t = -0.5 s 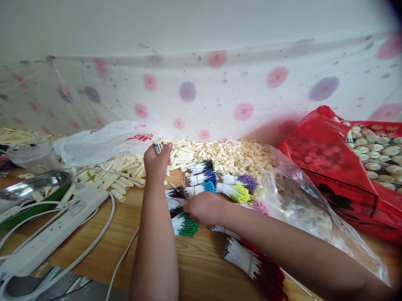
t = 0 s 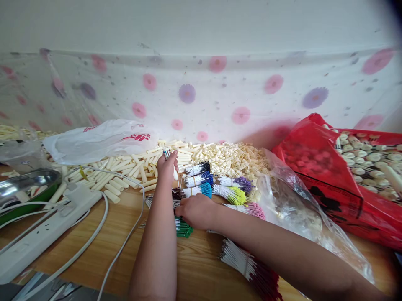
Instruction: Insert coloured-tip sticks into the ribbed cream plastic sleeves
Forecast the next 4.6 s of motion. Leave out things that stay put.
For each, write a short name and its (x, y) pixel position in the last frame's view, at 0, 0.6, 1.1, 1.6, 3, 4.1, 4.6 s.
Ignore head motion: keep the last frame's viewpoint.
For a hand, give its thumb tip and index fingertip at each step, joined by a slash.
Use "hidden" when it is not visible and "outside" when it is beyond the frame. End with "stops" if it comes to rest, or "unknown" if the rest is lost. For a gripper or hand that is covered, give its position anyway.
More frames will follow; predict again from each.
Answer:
ribbed cream sleeve with coloured sticks: (167, 155) (168, 155) (169, 156) (219, 166) (243, 191) (252, 193) (265, 197)
green-tipped white stick: hidden hidden hidden (223, 191) hidden (270, 200) hidden
left hand: (177, 152)/(175, 158) (177, 153)/(176, 159) (178, 154)/(177, 159) (225, 174)/(220, 172) (250, 179)/(254, 178) (270, 191)/(258, 182) (287, 216)/(263, 186)
right hand: (187, 217)/(181, 217) (193, 215)/(191, 213) (190, 218)/(187, 216) (241, 184)/(241, 190) unknown

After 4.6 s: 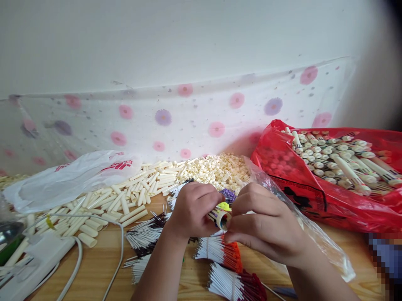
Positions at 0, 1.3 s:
ribbed cream sleeve with coloured sticks: (220, 217) (217, 207)
left hand: (237, 234)/(224, 204) (229, 208)/(218, 202)
right hand: (230, 239)/(228, 231) (225, 220)/(223, 217)

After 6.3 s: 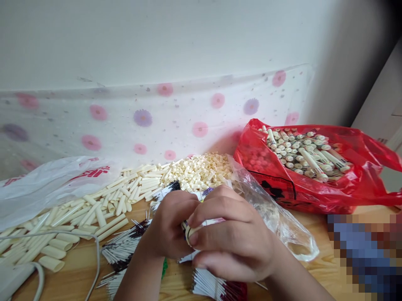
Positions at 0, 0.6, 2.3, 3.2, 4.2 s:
ribbed cream sleeve with coloured sticks: (190, 233) (216, 209) hidden hidden hidden
left hand: (209, 229)/(193, 229) (206, 213)/(205, 213) unknown
right hand: (200, 260)/(194, 248) (226, 209)/(234, 214) (256, 180)/(261, 181) (193, 182)/(194, 179) (177, 179)/(177, 175)

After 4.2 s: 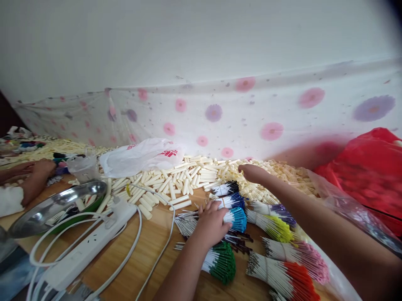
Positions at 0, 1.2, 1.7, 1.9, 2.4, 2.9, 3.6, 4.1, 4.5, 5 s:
smooth cream plastic tube: hidden (203, 188) (314, 269) (300, 265) (294, 264) (294, 268) (318, 289) (313, 276) (288, 254) (290, 260)
short ribbed cream plastic sleeve: hidden hidden hidden (350, 281) (357, 279) (314, 273) (310, 263) (315, 261) (305, 261) (303, 265)
left hand: (232, 227)/(230, 214) (235, 224)/(231, 211) outside/(311, 252) (320, 286)/(289, 261) (302, 275)/(299, 258) (294, 272)/(301, 264) (317, 296)/(307, 279) (307, 275)/(296, 268) (298, 263)/(285, 246) (299, 268)/(289, 251)
right hand: (239, 178)/(238, 174) (201, 184)/(201, 179) (314, 283)/(299, 253) (336, 282)/(335, 244) (344, 287)/(348, 265) (311, 284)/(312, 265) (327, 266)/(335, 285) (328, 265)/(311, 250) (312, 278)/(304, 255) (312, 262)/(308, 267)

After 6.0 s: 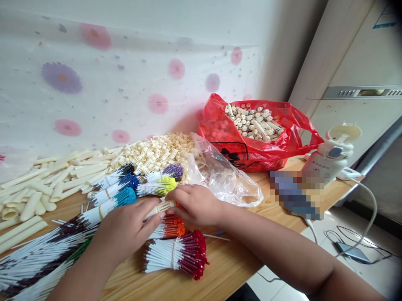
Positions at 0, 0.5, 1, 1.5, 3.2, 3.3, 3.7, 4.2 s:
right hand: (169, 212)/(168, 199) (168, 204)/(178, 204) (167, 212)/(167, 203) (230, 187)/(222, 180) (283, 200)/(281, 186) (257, 209)/(252, 194) (164, 212)/(165, 203) (150, 201)/(170, 208)

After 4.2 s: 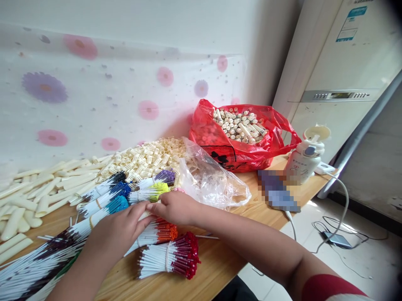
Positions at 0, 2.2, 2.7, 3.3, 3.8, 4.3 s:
smooth cream plastic tube: (145, 214) hidden (128, 214) (133, 217) (136, 233) (132, 217)
right hand: (143, 209)/(163, 213) (119, 244)/(121, 225) (123, 197)/(133, 203) (131, 203)/(141, 206) (128, 240)/(135, 224) (124, 208)/(136, 207)

